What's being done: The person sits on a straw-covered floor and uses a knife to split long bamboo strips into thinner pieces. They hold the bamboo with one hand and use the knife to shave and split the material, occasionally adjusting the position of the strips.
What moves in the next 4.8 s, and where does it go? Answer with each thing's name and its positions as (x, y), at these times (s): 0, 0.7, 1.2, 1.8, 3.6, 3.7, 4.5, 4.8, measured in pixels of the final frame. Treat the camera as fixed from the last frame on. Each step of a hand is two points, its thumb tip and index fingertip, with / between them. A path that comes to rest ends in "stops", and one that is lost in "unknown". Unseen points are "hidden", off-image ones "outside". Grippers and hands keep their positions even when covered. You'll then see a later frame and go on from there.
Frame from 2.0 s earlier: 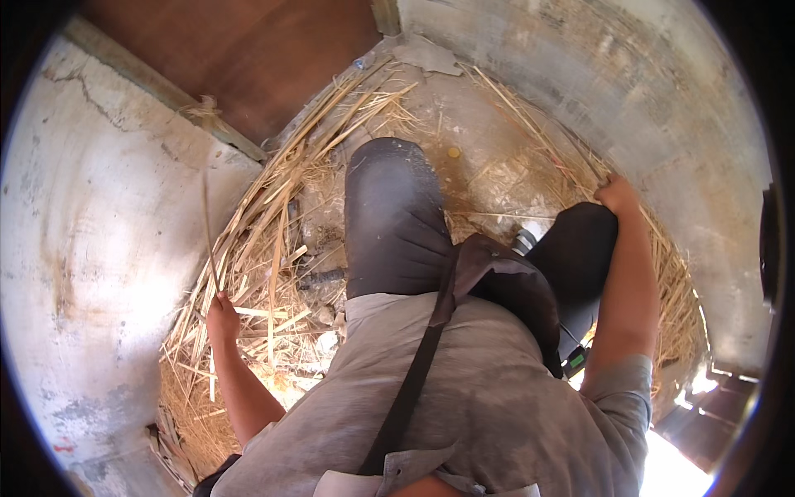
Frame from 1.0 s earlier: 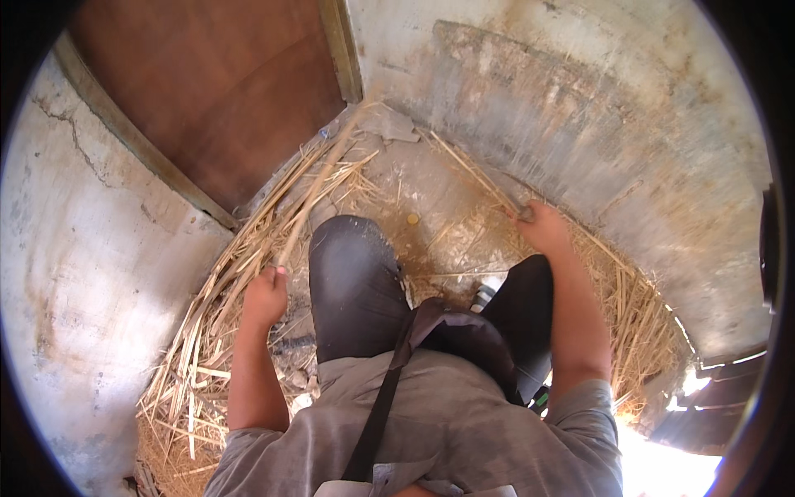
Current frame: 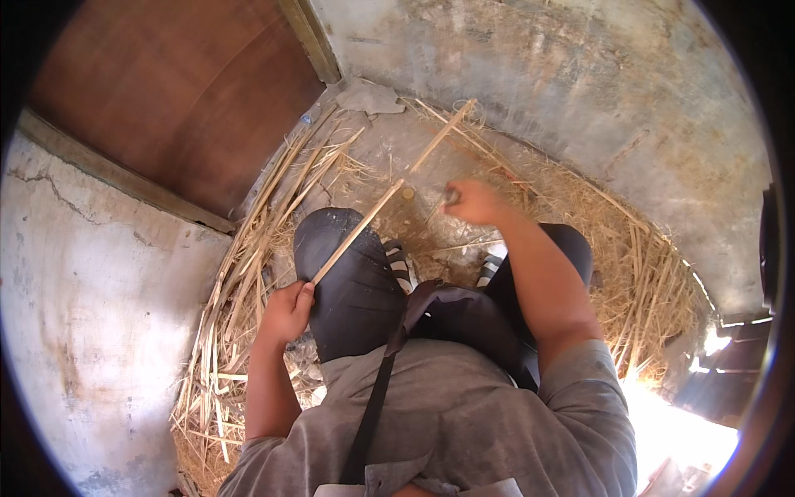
long thin bamboo strip: (390, 194) (385, 202) (389, 200) (389, 199) (395, 199) (395, 201) (385, 210) (386, 200)
long-bladed metal knife: (420, 181) (459, 159) (424, 199) (448, 168) (449, 169) (436, 176) (433, 174) (481, 152)
left hand: (310, 287)/(305, 305) (315, 286)/(304, 303) (320, 287)/(305, 301) (317, 288)/(306, 303) (317, 288)/(304, 302) (316, 289)/(302, 303) (306, 305)/(295, 321) (307, 305)/(296, 324)
right hand: (446, 209)/(449, 190) (462, 198)/(470, 191) (443, 230)/(448, 212) (453, 205)/(462, 185) (460, 201)/(468, 181) (454, 207)/(460, 188) (463, 196)/(474, 182) (489, 165)/(501, 165)

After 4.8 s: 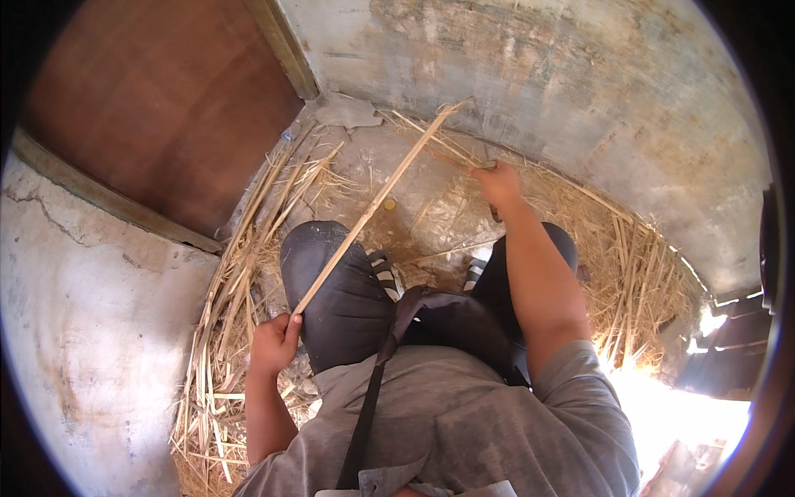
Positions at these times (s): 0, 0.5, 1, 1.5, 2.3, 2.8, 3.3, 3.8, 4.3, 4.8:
long thin bamboo strip: (370, 210) (367, 220) (371, 219) (378, 232) (380, 217) (378, 217) (379, 217) (373, 211) stops
long-bladed metal knife: (462, 158) (389, 196) (381, 207) (395, 216) (405, 208) (394, 218) (368, 229) (397, 204) (424, 183) (377, 212)
right hand: (471, 170)/(482, 170) (435, 211)/(435, 196) (428, 226)/(430, 210) (429, 237)/(431, 214) (424, 237)/(430, 221) (424, 239)/(427, 216) (418, 248)/(418, 227) (427, 235)/(431, 216) (435, 217)/(444, 198) (419, 238)/(422, 213)

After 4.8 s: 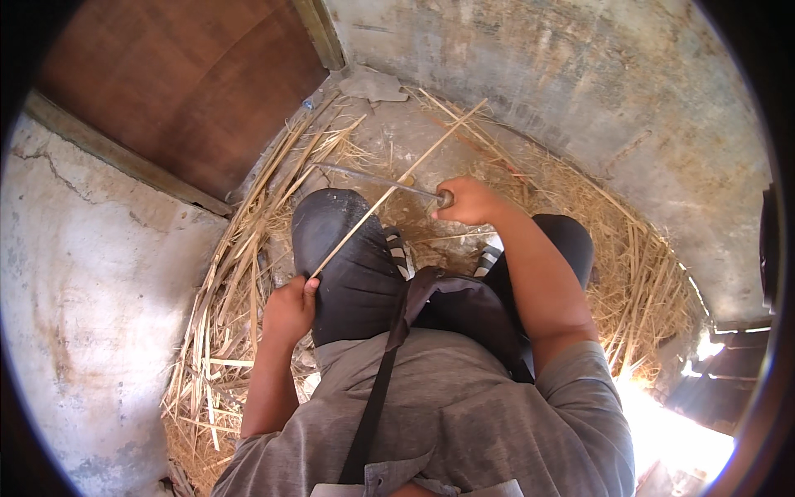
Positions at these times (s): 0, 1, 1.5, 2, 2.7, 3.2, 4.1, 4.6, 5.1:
long-bladed metal knife: (397, 185) (460, 151) (426, 174) (422, 188) (455, 158) (448, 160) (460, 152) (413, 174) (392, 196)
right hand: (439, 217)/(443, 192) (462, 188)/(475, 172) (447, 206)/(455, 185) (442, 216)/(446, 193) (456, 194)/(468, 177) (452, 197)/(464, 176) (459, 190)/(470, 173) (445, 213)/(454, 196) (441, 222)/(443, 201)

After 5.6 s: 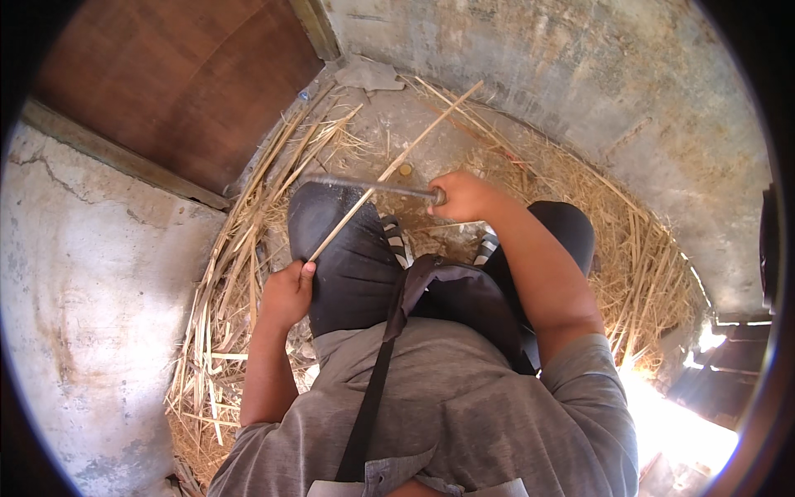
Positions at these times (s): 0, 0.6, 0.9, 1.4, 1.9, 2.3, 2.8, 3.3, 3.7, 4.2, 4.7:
long-bladed metal knife: (386, 188) (407, 165) (412, 160) (395, 168) (441, 144) (383, 188) (415, 162) (402, 164) stops
right hand: (431, 212)/(434, 194) (437, 198)/(443, 182) (443, 184)/(451, 169) (435, 198)/(438, 180) (448, 182)/(458, 162) (430, 208)/(433, 188) (438, 198)/(446, 178) stops

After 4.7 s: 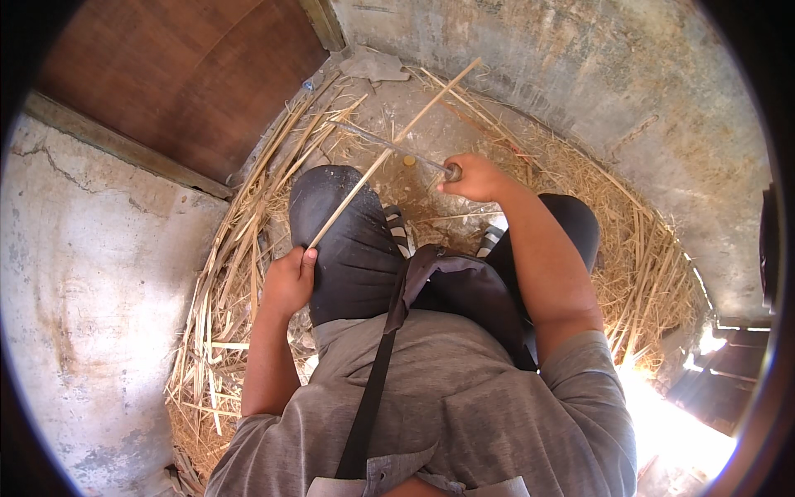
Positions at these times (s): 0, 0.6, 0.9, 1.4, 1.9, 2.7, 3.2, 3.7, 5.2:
long-bladed metal knife: (409, 153) (431, 146) (434, 152) (401, 172) (398, 172) (391, 174) (435, 145) (416, 154) (418, 149)
right hand: (442, 190)/(448, 171) (452, 180)/(457, 161) (449, 182)/(454, 159) (447, 188)/(451, 168) (439, 202)/(445, 182) (435, 202)/(440, 181) (449, 182)/(462, 161) (444, 189)/(453, 170) (443, 189)/(453, 166)

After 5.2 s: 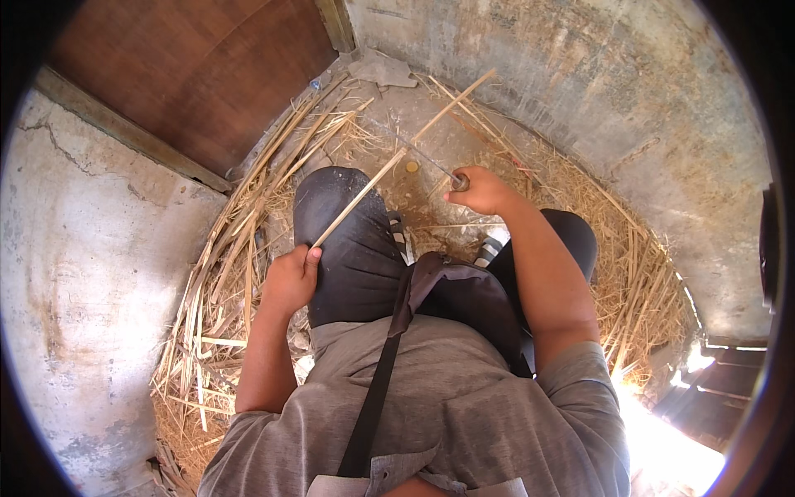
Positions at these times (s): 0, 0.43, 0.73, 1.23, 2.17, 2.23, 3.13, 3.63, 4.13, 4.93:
long thin bamboo strip: (399, 157) (399, 163) (398, 159) (397, 161) (399, 167) (401, 161) (404, 167) (404, 176) (405, 188) (401, 165)
long-bladed metal knife: (425, 157) (402, 180) (458, 136) (460, 136) (392, 187) (426, 173) (427, 153) (464, 148) (401, 181) (424, 165)
right hand: (447, 198)/(458, 176) (447, 205)/(452, 186) (464, 179)/(475, 162) (463, 180)/(476, 167) (436, 210)/(444, 190) (444, 197)/(455, 178) (449, 193)/(458, 177) (464, 178)/(477, 167) (445, 205)/(451, 186) (444, 199)/(452, 182)

